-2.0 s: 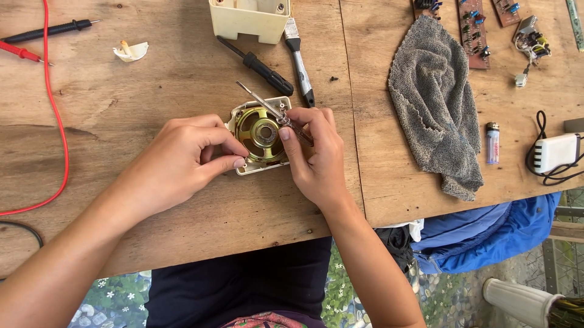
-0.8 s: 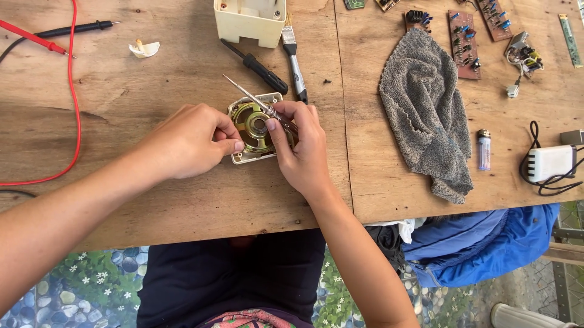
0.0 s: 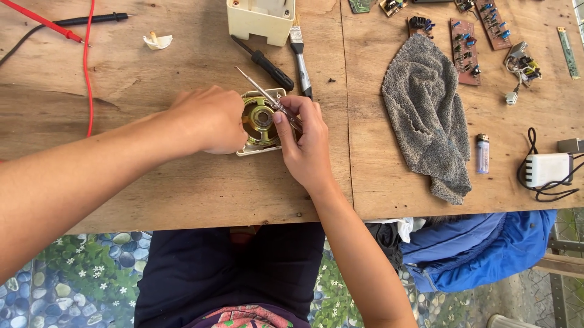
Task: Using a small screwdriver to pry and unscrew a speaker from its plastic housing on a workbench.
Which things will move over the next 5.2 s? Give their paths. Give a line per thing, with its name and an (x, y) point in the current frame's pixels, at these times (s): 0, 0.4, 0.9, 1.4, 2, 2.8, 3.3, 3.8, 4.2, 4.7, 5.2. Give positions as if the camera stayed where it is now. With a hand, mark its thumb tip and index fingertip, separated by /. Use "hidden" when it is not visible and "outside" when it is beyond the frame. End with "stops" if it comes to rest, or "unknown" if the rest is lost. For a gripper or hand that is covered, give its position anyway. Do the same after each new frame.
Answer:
small clear-handled screwdriver: (274, 101) (275, 99) (275, 98) (271, 99) (270, 99) (270, 99) (277, 106) (276, 136) (277, 134) (278, 133) (272, 126)
left hand: (236, 126)/(228, 141) (238, 129)/(232, 131) (242, 138)/(232, 146) (229, 127)/(224, 142) (226, 121)/(226, 133) (227, 117)/(228, 124) (232, 126)/(229, 135) (235, 129)/(227, 135) (235, 129)/(228, 134) (230, 128)/(229, 134) (228, 126)/(223, 135)
right hand: (278, 113)/(280, 104) (279, 112)/(281, 103) (282, 112)/(283, 103) (278, 113)/(279, 104) (277, 113)/(277, 106) (277, 113)/(277, 104) (288, 114)/(283, 101) (289, 138)/(279, 132) (289, 136)/(280, 129) (289, 138)/(281, 130) (277, 130)/(275, 125)

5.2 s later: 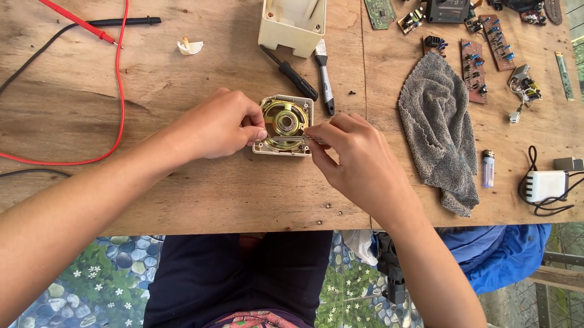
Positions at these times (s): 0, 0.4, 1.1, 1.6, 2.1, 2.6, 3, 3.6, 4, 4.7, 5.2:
small clear-handled screwdriver: (304, 138) (292, 133) (295, 134) (295, 132) (295, 121) (296, 113) (290, 109) (289, 115) (291, 119) (295, 140) (291, 133)
left hand: (257, 136)/(252, 145) (265, 134)/(257, 145) (261, 144)/(265, 138) (259, 144)/(262, 139) (263, 136)/(260, 139) (262, 135)/(257, 141) (264, 134)/(259, 141) (260, 134)/(256, 145) (260, 136)/(255, 144) (261, 138)/(260, 145) (261, 134)/(260, 143)
right hand: (309, 143)/(307, 138) (299, 142)/(309, 140) (306, 138)/(303, 130) (305, 136)/(304, 130) (307, 118)/(301, 113) (302, 109)/(296, 107) (303, 100)/(310, 114) (295, 109)/(297, 109) (298, 113)/(299, 113) (334, 148)/(307, 140) (337, 134)/(308, 127)

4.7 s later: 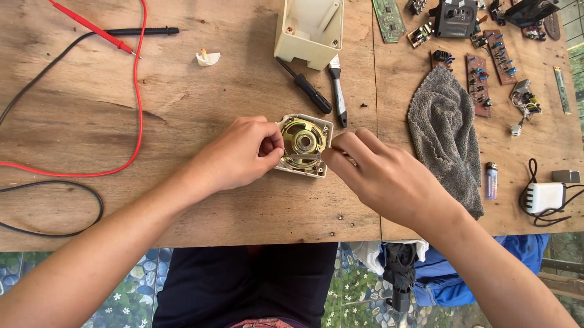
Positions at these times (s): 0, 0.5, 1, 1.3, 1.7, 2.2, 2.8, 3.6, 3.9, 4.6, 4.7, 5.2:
small clear-handled screwdriver: (318, 156) (315, 149) (314, 151) (321, 153) (322, 160) (324, 158) (324, 159) (331, 157) (327, 151) (301, 156) (297, 157) (304, 148)
left hand: (281, 152)/(279, 158) (282, 148)/(279, 156) (282, 148)/(280, 155) (281, 149)/(280, 155) (283, 149)/(281, 155) (278, 150)/(276, 154) (278, 149)/(278, 152) (281, 148)/(279, 152) (284, 152)/(279, 153) (278, 150)/(276, 140) (278, 151)/(277, 140) (278, 151)/(279, 151)
right hand: (355, 164)/(331, 157) (360, 151)/(333, 145) (352, 153)/(334, 150) (332, 167)/(338, 143) (327, 173)/(334, 152) (334, 167)/(348, 160) (333, 165)/(341, 163) (348, 169)/(351, 152) (339, 156)/(344, 146) (330, 154)/(331, 166) (327, 161)/(318, 162) (337, 140)/(326, 146)

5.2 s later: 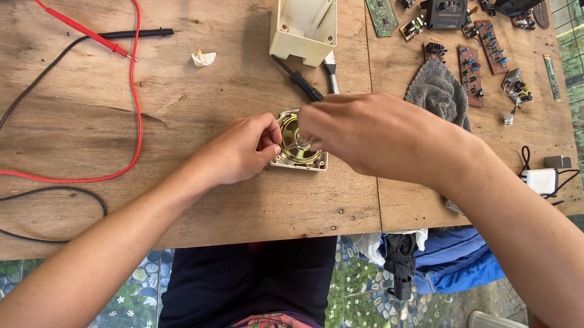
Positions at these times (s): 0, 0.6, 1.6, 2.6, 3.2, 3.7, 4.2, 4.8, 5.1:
small clear-handled screwdriver: (303, 143) (308, 153) (318, 146) (314, 149) (297, 148) (310, 141) (313, 136) (312, 141) (309, 142)
left hand: (276, 147)/(277, 147) (285, 169)/(283, 153) (289, 169)/(282, 156) (288, 168)/(283, 154) (285, 171)/(276, 160) (287, 169)/(278, 158) (288, 148)/(279, 155) (288, 158)/(278, 154) (281, 156)/(278, 154)
right hand: (334, 135)/(324, 141) (318, 162)/(324, 153) (342, 145)/(334, 140) (329, 157)/(333, 151) (325, 148)/(317, 148) (325, 149)/(327, 136) (319, 139)/(327, 132) (319, 148)/(328, 138) (319, 147)/(327, 139)

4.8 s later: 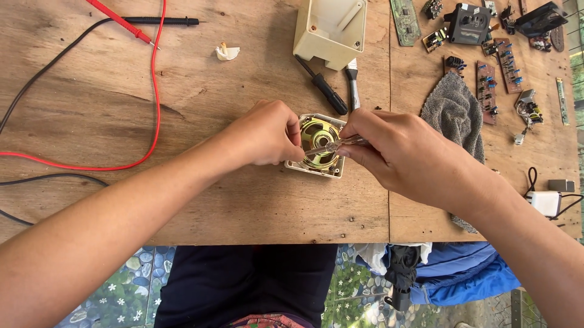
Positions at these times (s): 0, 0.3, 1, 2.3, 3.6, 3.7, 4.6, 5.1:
small clear-handled screwdriver: (334, 146) (332, 146) (322, 147) (313, 150) hidden hidden (326, 149) (326, 145)
left hand: (304, 159)/(295, 155) (297, 157)/(296, 155) (291, 153)/(293, 155) (292, 151)/(294, 154) (311, 175)/(317, 114) (315, 176)/(318, 114) stops
right hand: (342, 153)/(351, 144) (342, 152)/(350, 145) (325, 153)/(349, 150) (316, 149)/(347, 140) (342, 156)/(343, 161) (328, 158)/(343, 153) (358, 143)/(355, 146) (360, 146)/(348, 141)

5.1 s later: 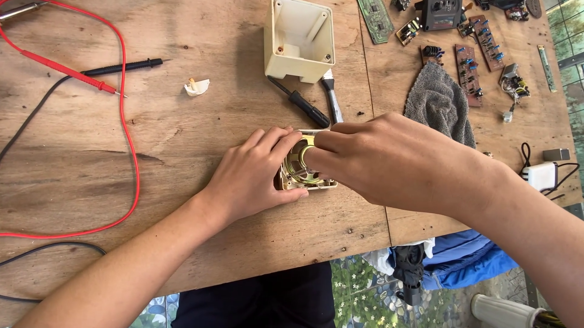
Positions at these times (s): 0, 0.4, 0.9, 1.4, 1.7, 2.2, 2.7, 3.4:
right hand: (342, 166)/(329, 164) (336, 167)/(323, 170) (346, 163)/(324, 166) (341, 161)/(328, 161) (339, 164)/(325, 164) (343, 158)/(323, 160) (345, 162)/(326, 163) (305, 158)/(325, 159)

